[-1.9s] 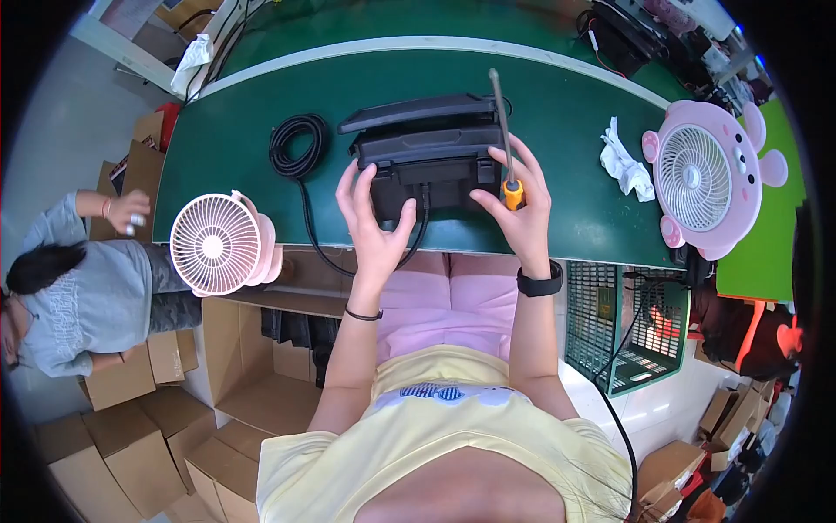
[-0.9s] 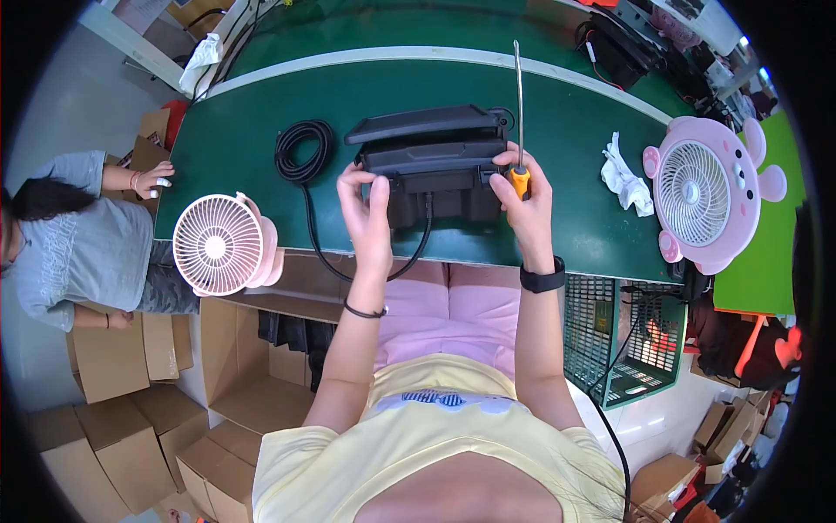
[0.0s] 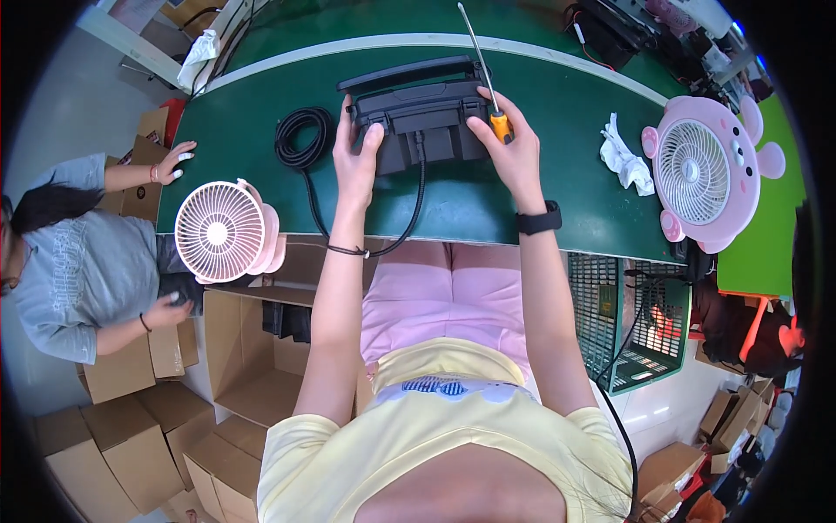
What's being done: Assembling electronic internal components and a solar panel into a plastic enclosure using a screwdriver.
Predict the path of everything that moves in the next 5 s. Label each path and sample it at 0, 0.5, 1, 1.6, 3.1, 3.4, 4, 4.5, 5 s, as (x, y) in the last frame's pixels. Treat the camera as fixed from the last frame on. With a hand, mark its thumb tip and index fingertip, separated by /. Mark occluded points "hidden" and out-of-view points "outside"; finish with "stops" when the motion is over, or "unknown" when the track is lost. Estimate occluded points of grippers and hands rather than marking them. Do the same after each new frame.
orange-handled screwdriver: (494, 102) (470, 198) (465, 185) (460, 201) (441, 206) (455, 212) (495, 127) (524, 132) (541, 140)
black enclosure with solar panel: (418, 118) (419, 107) (414, 97) (410, 100) (412, 98) (413, 103) (423, 107) (449, 123) (386, 150)
left hand: (380, 122)/(348, 97) (373, 108)/(341, 101) (389, 123)/(343, 111) (393, 132)/(342, 113) (391, 133)/(342, 115) (384, 134)/(339, 119) (399, 140)/(392, 101) (433, 168)/(435, 131) (446, 205)/(451, 186)
right hand: (470, 119)/(482, 92) (482, 222)/(482, 199) (474, 208)/(474, 184) (468, 226)/(466, 195) (456, 222)/(442, 199) (460, 236)/(453, 217) (476, 140)/(484, 137) (500, 135)/(507, 137) (500, 144)/(521, 144)

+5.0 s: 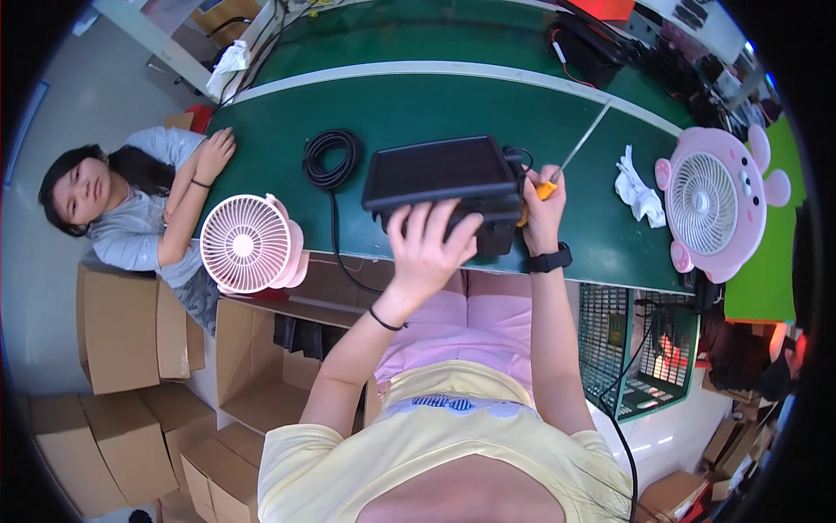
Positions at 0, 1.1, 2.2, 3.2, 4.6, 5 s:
orange-handled screwdriver: (559, 173) (534, 165) (550, 158) (569, 133) stops
black enclosure with solar panel: (441, 194) (302, 114) (308, 74) stops
left hand: (467, 233)/(473, 215) (348, 134)/(330, 106) (469, 167)/(475, 161) (465, 171)/(474, 165) (448, 157)/(450, 168) (426, 164)/(432, 173)
right hand: (520, 175)/(540, 176) (509, 173)/(515, 176) (534, 156)/(529, 157) (555, 144)/(555, 138) stops

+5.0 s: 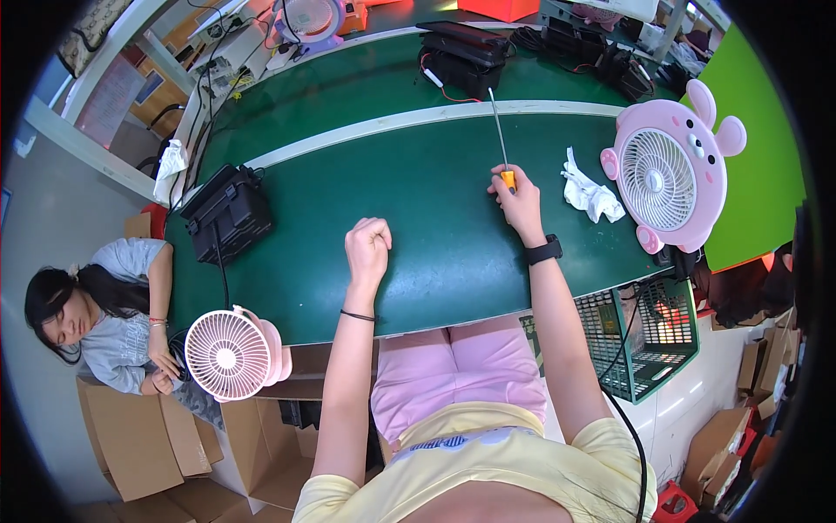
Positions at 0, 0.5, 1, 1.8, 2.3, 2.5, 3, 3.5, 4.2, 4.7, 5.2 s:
orange-handled screwdriver: (504, 160) (505, 160) (505, 160) (506, 160) (459, 150) (447, 119) (436, 98) (434, 97) (516, 240) (559, 234) (530, 238)
black enclosure with solar panel: (462, 59) (462, 59) (462, 59) (462, 59) (462, 59) (462, 59) (393, 20) (374, 28) (449, 200) (503, 326) (439, 293)
left hand: (375, 234)/(383, 241) (367, 240)/(375, 247) (378, 233)/(388, 238) (388, 234)/(398, 238) (403, 241)/(407, 249) (408, 243)/(414, 249) (425, 259)/(433, 261) (416, 257)/(432, 256) (397, 279)/(400, 267) (432, 245)/(424, 206) (435, 253)/(424, 218)

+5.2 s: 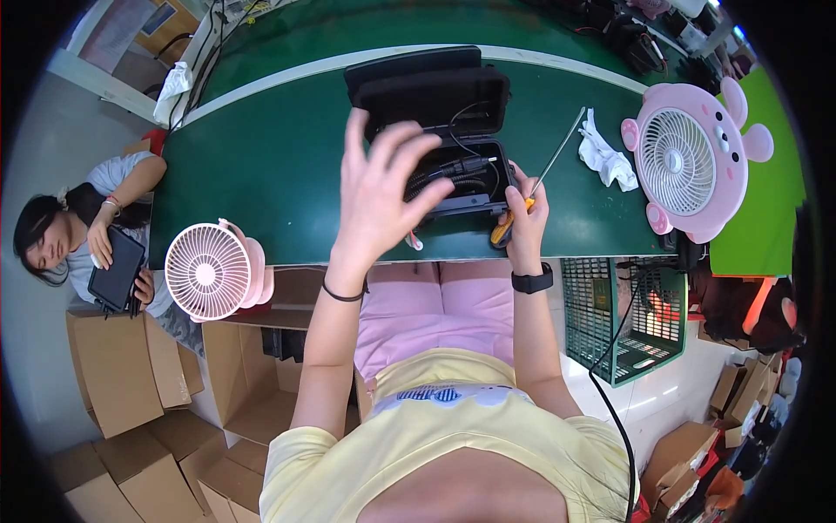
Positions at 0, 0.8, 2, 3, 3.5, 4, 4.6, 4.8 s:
orange-handled screwdriver: (537, 184) (526, 187) (536, 199) (523, 95) (572, 160) (568, 156) (553, 152) (551, 155)
black enclosure with solar panel: (438, 150) (437, 156) (430, 162) (441, 169) (441, 164) (437, 165) (434, 154) (435, 153)
left hand: (436, 179)/(428, 139) (392, 234)/(413, 215) (402, 182)/(395, 177) (473, 241)/(497, 210) (462, 218)/(455, 182) (424, 219)/(398, 205) (414, 196)/(365, 174) (411, 193)/(379, 178)
right hand: (505, 185)/(523, 195) (495, 193)/(504, 179) (502, 199)/(521, 211) (498, 110)/(520, 115) (508, 167)/(547, 175) (507, 165)/(544, 174) (502, 159)/(533, 174) (503, 156)/(529, 171)

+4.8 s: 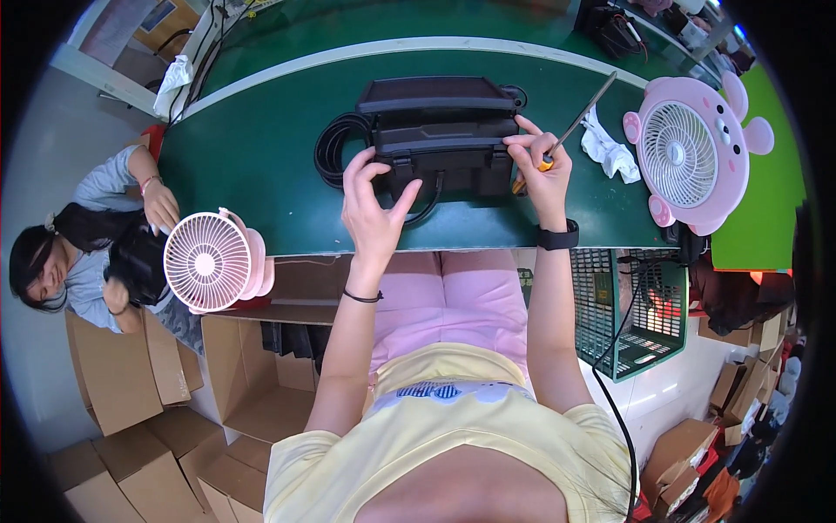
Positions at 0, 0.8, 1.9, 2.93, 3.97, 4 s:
orange-handled screwdriver: (556, 145) (551, 126) (497, 93) (484, 72) (516, 141) (520, 149)
black enclosure with solar panel: (441, 141) (443, 128) (435, 108) stops
left hand: (416, 182)/(384, 167) (424, 161)/(415, 131) (432, 157)/(411, 110) (426, 138)/(409, 98) (431, 134)/(417, 112) (429, 137)/(417, 113)
right hand: (509, 146)/(534, 161) (511, 119)/(528, 139) (488, 111)/(506, 107) (479, 81)/(493, 80) (507, 149)/(515, 143) (510, 161)/(517, 154)

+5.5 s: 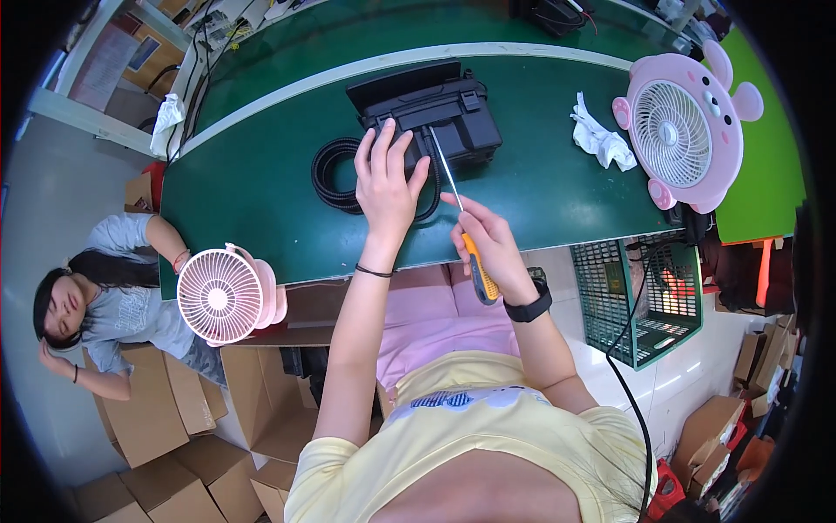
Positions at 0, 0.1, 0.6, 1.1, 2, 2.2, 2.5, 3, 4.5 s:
orange-handled screwdriver: (462, 216) (461, 215) (473, 213) (454, 218) (463, 210) (492, 218) (532, 195) (556, 184) (541, 118)
black enclosure with solar panel: (427, 123) (428, 122) (427, 122) (426, 121) (426, 119) (420, 122) (419, 111) (439, 190) (246, 144)
left hand: (421, 158)/(407, 134) (422, 158)/(408, 135) (424, 158)/(408, 135) (426, 161)/(406, 143) (427, 164)/(408, 142) (430, 149)/(412, 134) (457, 113)/(435, 78) (468, 236)/(480, 215) (353, 150)/(354, 136)
right hand: (462, 211)/(442, 195) (458, 213)/(442, 196) (476, 202)/(448, 187) (454, 207)/(430, 193) (465, 205)/(439, 193) (490, 214)/(472, 201) (527, 186)/(519, 170) (546, 173)/(544, 164) (523, 111)/(527, 110)

